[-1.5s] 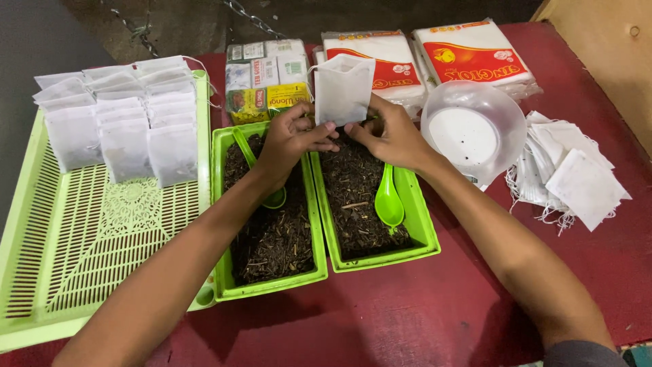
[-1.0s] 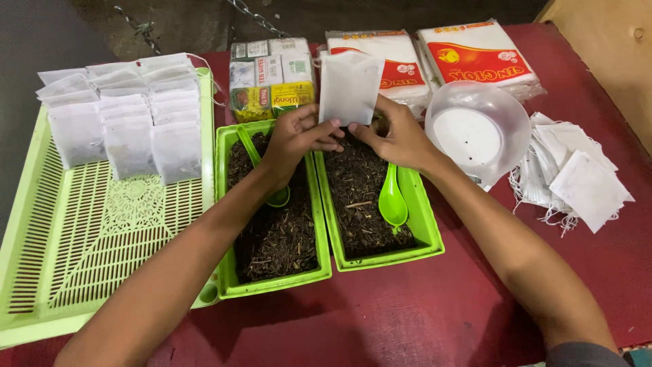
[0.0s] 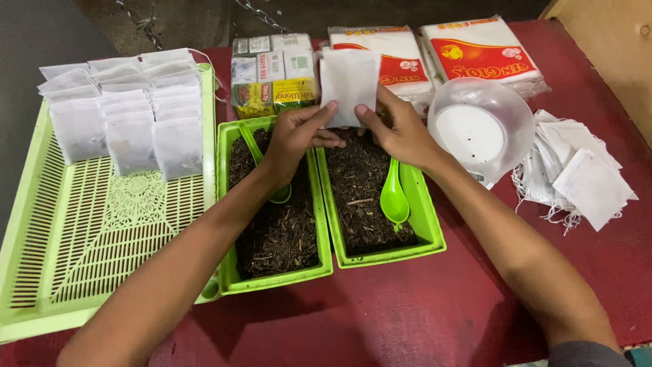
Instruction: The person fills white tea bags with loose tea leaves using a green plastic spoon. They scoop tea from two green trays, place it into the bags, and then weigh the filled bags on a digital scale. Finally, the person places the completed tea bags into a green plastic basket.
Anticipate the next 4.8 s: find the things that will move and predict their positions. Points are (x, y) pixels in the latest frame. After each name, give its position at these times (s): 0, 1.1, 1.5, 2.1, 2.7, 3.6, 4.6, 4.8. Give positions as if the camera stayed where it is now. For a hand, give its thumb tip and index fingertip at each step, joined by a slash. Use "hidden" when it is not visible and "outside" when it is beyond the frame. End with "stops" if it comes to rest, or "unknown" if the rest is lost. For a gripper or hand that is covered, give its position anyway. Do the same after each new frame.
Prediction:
white drawstring tea bag: (349, 89) (343, 102) (343, 98) (354, 99) (343, 109) (346, 98) (355, 109) (347, 102)
left hand: (337, 105)/(342, 105) (345, 115)/(343, 109) (336, 107)/(340, 109) (341, 111)/(342, 111) (337, 119)/(338, 109) (345, 113)/(343, 109) (350, 128)/(342, 111) (343, 118)/(341, 114)
right hand: (357, 104)/(350, 107) (351, 122)/(357, 115) (359, 112)/(351, 117) (361, 112)/(352, 108) (361, 113)/(353, 110) (353, 115)/(356, 119) (359, 123)/(355, 117) (351, 122)/(353, 108)

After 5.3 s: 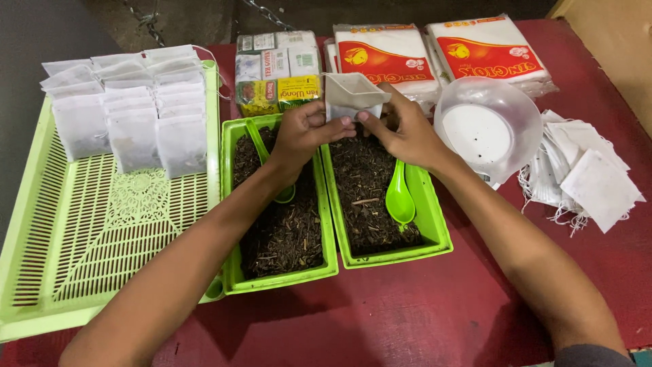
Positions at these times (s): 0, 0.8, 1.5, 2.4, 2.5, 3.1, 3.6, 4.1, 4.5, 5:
white drawstring tea bag: (354, 98) (364, 93) (357, 112) (358, 109) (358, 110) (345, 107) (341, 102) (342, 103) (342, 104) (345, 112)
green plastic spoon: (399, 195) (399, 195) (399, 195) (399, 195) (399, 195) (399, 195) (402, 193) (398, 132) (387, 120) (386, 115)
left hand: (354, 116)/(350, 108) (354, 121)/(336, 106) (360, 129)/(342, 121) (353, 120)/(350, 120) (352, 120)/(346, 110) (335, 98)/(339, 93) (331, 96)/(333, 89) (330, 94)/(330, 88) (332, 96)/(330, 87) (332, 98)/(332, 94)
right hand: (362, 112)/(361, 102) (364, 124)/(365, 114) (364, 135)/(361, 113) (375, 117)/(366, 105) (369, 116)/(372, 113) (391, 152)/(392, 126) (409, 171)/(417, 148) (412, 135)/(410, 113) (399, 120)/(397, 101) (399, 111)/(399, 96)

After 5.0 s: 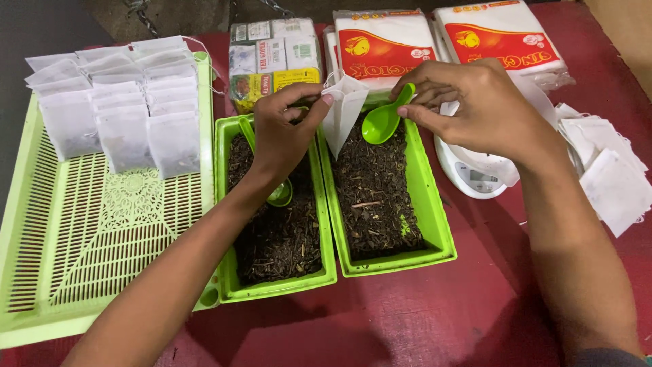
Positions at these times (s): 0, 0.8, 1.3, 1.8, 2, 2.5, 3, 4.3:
white drawstring tea bag: (343, 112) (342, 112) (338, 107) (351, 112) (358, 122) (355, 122) (345, 106) (346, 108)
green plastic spoon: (387, 117) (382, 123) (385, 122) (431, 58) (428, 54) (406, 66) (424, 64) (419, 99)
left hand: (329, 97)/(330, 93) (332, 100)/(325, 96) (325, 94)/(315, 94) (339, 103)/(337, 92) (346, 107)/(343, 95) (345, 105)/(344, 100) (331, 96)/(329, 83) (331, 96)/(332, 87)
right hand: (401, 113)/(401, 97) (397, 112)/(405, 100) (405, 108)/(405, 96) (465, 43)/(485, 22) (461, 42)/(483, 19) (433, 72)/(446, 54) (445, 63)/(463, 43) (431, 89)/(439, 65)

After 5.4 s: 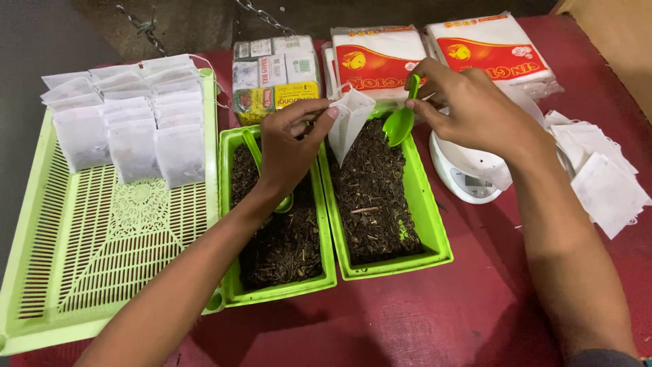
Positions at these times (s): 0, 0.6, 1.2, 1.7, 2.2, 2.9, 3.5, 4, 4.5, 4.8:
white drawstring tea bag: (348, 122) (351, 126) (354, 135) (362, 143) (355, 127) (347, 114) (349, 120) (350, 122) (350, 124) (352, 129)
green plastic spoon: (403, 115) (416, 101) (426, 83) (403, 98) (410, 71) (393, 106) (393, 116) (393, 119) (406, 94) (426, 63)
left hand: (334, 114)/(331, 101) (341, 115)/(341, 109) (352, 123)/(344, 120) (364, 135)/(360, 135) (346, 118)/(340, 109) (328, 105)/(331, 93) (338, 111)/(336, 103) (340, 114)/(338, 104) (342, 116)/(338, 107) (345, 117)/(340, 108)
right hand: (411, 106)/(421, 86) (434, 81)/(446, 69) (460, 55)/(476, 38) (420, 101)/(434, 69) (431, 73)/(443, 50) (409, 99)/(415, 89) (407, 100)/(417, 92) (405, 100)/(408, 94) (432, 70)/(448, 62) (462, 34)/(478, 23)

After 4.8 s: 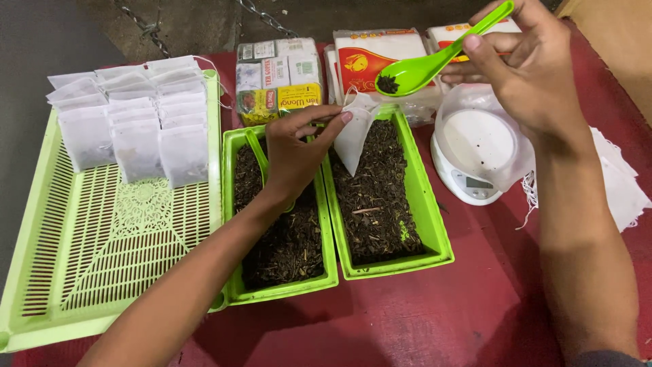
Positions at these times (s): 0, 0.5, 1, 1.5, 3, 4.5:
white drawstring tea bag: (354, 131) (361, 139) (354, 125) (351, 132) (361, 101) (362, 118)
green plastic spoon: (428, 65) (403, 80) (414, 70) (396, 180) (403, 213) (403, 213)
left hand: (347, 119)/(343, 109) (351, 121)/(349, 111) (339, 111)/(339, 100) (340, 109)/(353, 107) (357, 135)/(352, 119) (358, 125)/(355, 121)
right hand: (464, 38)/(479, 27) (428, 79)/(446, 54) (441, 61)/(449, 43) (381, 143)/(370, 117) (362, 135)/(377, 126) (359, 135)/(372, 145)

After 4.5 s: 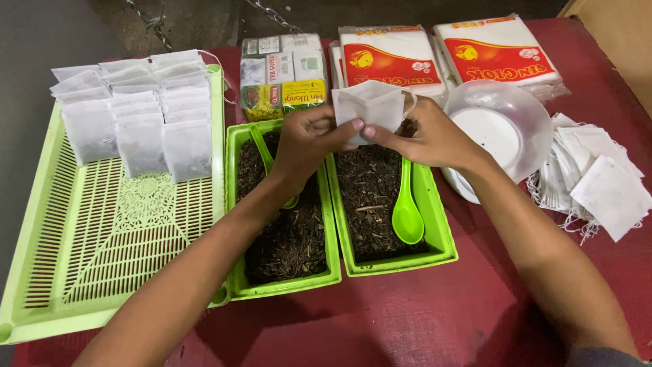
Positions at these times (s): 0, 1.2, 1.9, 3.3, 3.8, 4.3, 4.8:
white drawstring tea bag: (368, 113) (372, 105) (416, 113) (503, 126) (500, 125) (502, 122) (497, 119)
left hand: (364, 120)/(360, 117) (367, 124)/(361, 122) (397, 128)/(396, 118) (475, 125)/(470, 122) (472, 126)/(470, 124) (473, 121)/(470, 118) (466, 114)/(462, 116)
right hand: (365, 130)/(378, 141) (370, 121)/(393, 138) (440, 108)/(470, 126) (528, 120)/(542, 128) (528, 119)/(549, 121) (533, 114)/(563, 117) (531, 104)/(532, 86)

